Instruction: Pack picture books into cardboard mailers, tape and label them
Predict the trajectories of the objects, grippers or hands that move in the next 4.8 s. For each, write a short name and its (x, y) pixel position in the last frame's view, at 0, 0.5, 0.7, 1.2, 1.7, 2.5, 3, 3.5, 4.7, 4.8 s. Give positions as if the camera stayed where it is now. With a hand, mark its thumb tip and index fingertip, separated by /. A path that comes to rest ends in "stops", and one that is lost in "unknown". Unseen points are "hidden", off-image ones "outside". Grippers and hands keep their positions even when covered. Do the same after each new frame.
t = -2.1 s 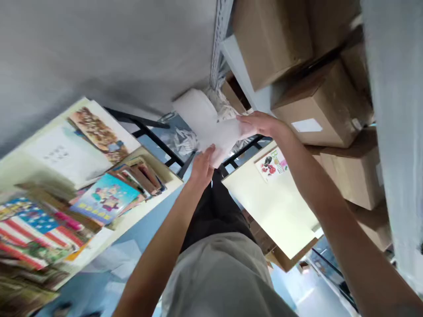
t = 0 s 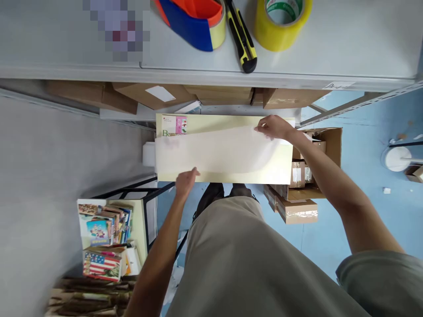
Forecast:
white foam wrap sheet: (218, 151) (218, 156) (209, 157) (206, 161) (212, 163) (224, 160) (220, 157) stops
pink and white picture book: (174, 130) (174, 130) (174, 130) (174, 130) (175, 132) (193, 124) (248, 160) (249, 161) (254, 161) (254, 161)
left hand: (198, 168)/(200, 171) (185, 166)/(168, 154) (178, 171)/(163, 161) (163, 167)/(155, 159) (174, 139)/(167, 137) (179, 133)/(179, 132) (243, 158)/(237, 161) (245, 159)/(240, 163) (247, 168)/(242, 160) (248, 168)/(241, 160)
right hand: (254, 129)/(258, 134) (256, 139)/(261, 142) (245, 138)/(250, 135) (178, 155)/(181, 151) (180, 155)/(180, 148) (239, 166)/(243, 158) (265, 154)/(254, 158) (280, 167)/(283, 167) (250, 158)/(249, 165) (252, 158)/(251, 166)

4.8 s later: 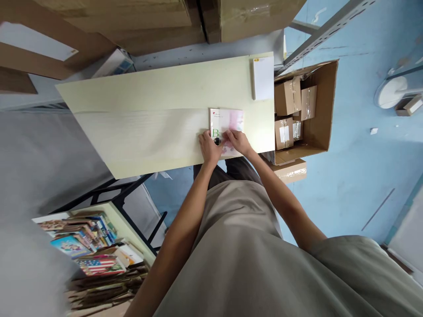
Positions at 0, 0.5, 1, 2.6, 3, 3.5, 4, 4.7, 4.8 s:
white foam wrap sheet: (175, 137) (170, 137) (167, 138) (159, 135) (163, 135) (155, 136) stops
pink and white picture book: (227, 131) (227, 133) (232, 126) (208, 128) (209, 130) (205, 126) stops
yellow and black utility knife: outside outside outside outside outside outside hidden (198, 64) (214, 115)
left hand: (223, 142)/(212, 132) (222, 141)/(211, 129) (231, 138)/(231, 130) (205, 151)/(203, 157) (193, 137)/(192, 132) (193, 129)/(189, 124) unknown
right hand: (221, 129)/(224, 138) (232, 127)/(240, 136) (234, 121)/(248, 127) (199, 112)/(197, 105) (220, 138)/(223, 132) (213, 126)/(217, 118) unknown

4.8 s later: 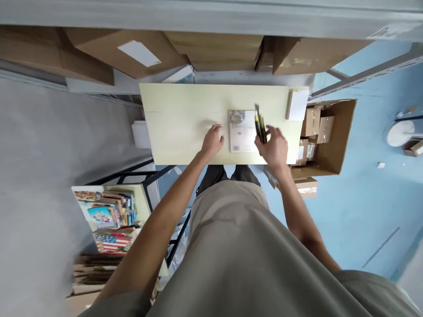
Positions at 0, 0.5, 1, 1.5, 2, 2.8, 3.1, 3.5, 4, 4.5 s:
white foam wrap sheet: (205, 134) (202, 134) (197, 132) (200, 132) (243, 132) (243, 132) (243, 132) (243, 131) (252, 136) (270, 134)
pink and white picture book: (243, 131) (243, 131) (243, 131) (243, 131) (243, 131) (243, 131) (243, 131) (243, 131) (252, 136) (269, 133)
yellow and black utility knife: (260, 125) (244, 148) (232, 122) (231, 134) (231, 167) outside outside stops
left hand: (222, 137)/(224, 128) (230, 139)/(232, 124) (219, 133)/(224, 118) (223, 135)/(226, 117) (222, 134)/(226, 118) (253, 54)/outside (224, 111)/(225, 96) (234, 143)/(232, 135) (227, 144)/(224, 131) (245, 123)/(249, 127)
right hand: (258, 137)/(262, 126) (239, 152)/(244, 148) (228, 129)/(231, 123) (233, 145)/(233, 136) (235, 177)/(232, 172) outside (256, 33)/(253, 21) (253, 131)/(256, 129) (259, 133)/(262, 131) (286, 131)/(281, 124)

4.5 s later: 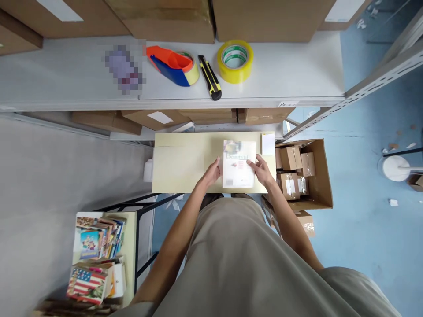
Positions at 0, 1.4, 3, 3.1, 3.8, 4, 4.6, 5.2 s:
white foam wrap sheet: (239, 164) (198, 171) (174, 153) (166, 154) stops
pink and white picture book: (239, 164) (198, 171) (174, 153) (166, 154) stops
left hand: (221, 157)/(228, 160) (183, 178)/(189, 177) (152, 162)/(153, 158) (145, 167)/(146, 164) (62, 304)/(76, 288) outside outside outside
right hand: (247, 161)/(248, 157) (204, 162)/(203, 169) (174, 150)/(179, 149) unknown

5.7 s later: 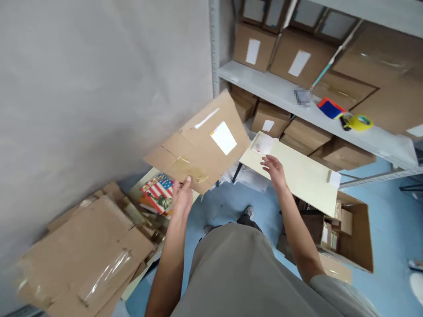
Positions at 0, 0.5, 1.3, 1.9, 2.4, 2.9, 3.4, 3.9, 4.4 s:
cardboard mailer box: (202, 145) (298, 151) (315, 149) (311, 152) (315, 146) (311, 149) (314, 146) stops
left hand: (191, 175)/(186, 177) (272, 156)/(265, 152) (291, 146)/(291, 144) (296, 149)/(290, 153) (302, 142)/(292, 147) (299, 144)/(289, 149) (296, 151)/(292, 148) (293, 149)/(294, 136) (294, 145)/(293, 146)
right hand: (264, 159)/(264, 157) (325, 162)/(322, 159) (322, 167)/(321, 168) (326, 160)/(316, 166) (326, 155)/(319, 161) (319, 157)/(315, 162) (321, 167)/(320, 160) (323, 157)/(327, 153) (325, 156)/(319, 161)

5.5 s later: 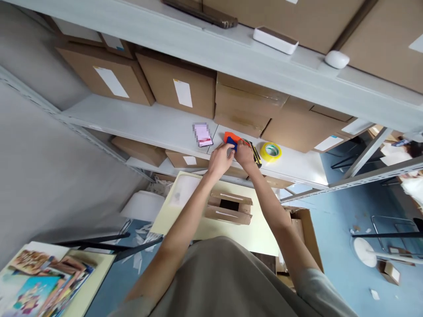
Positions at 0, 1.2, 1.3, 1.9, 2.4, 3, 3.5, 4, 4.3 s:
cardboard mailer box: (229, 208) (229, 208) (229, 208) (229, 208) (229, 208) (229, 208) (220, 204) stops
orange and blue tape dispenser: (232, 142) (214, 202) (210, 203) (209, 202) (209, 207) (211, 223) (221, 197) (215, 198) (214, 199)
left hand: (232, 151)/(236, 148) (197, 199)/(200, 188) (194, 196)/(198, 187) (188, 196)/(193, 195) (190, 198)/(197, 197) (200, 208)/(203, 216) (206, 196)/(204, 204) (212, 199)/(212, 204) (209, 204)/(207, 197)
right hand: (234, 149)/(236, 143) (209, 213)/(219, 207) (209, 217)/(218, 208) (210, 215)/(218, 207) (208, 222)/(218, 210) (205, 227)/(218, 227) (210, 198)/(228, 203) (203, 198)/(222, 204) (203, 200)/(222, 205)

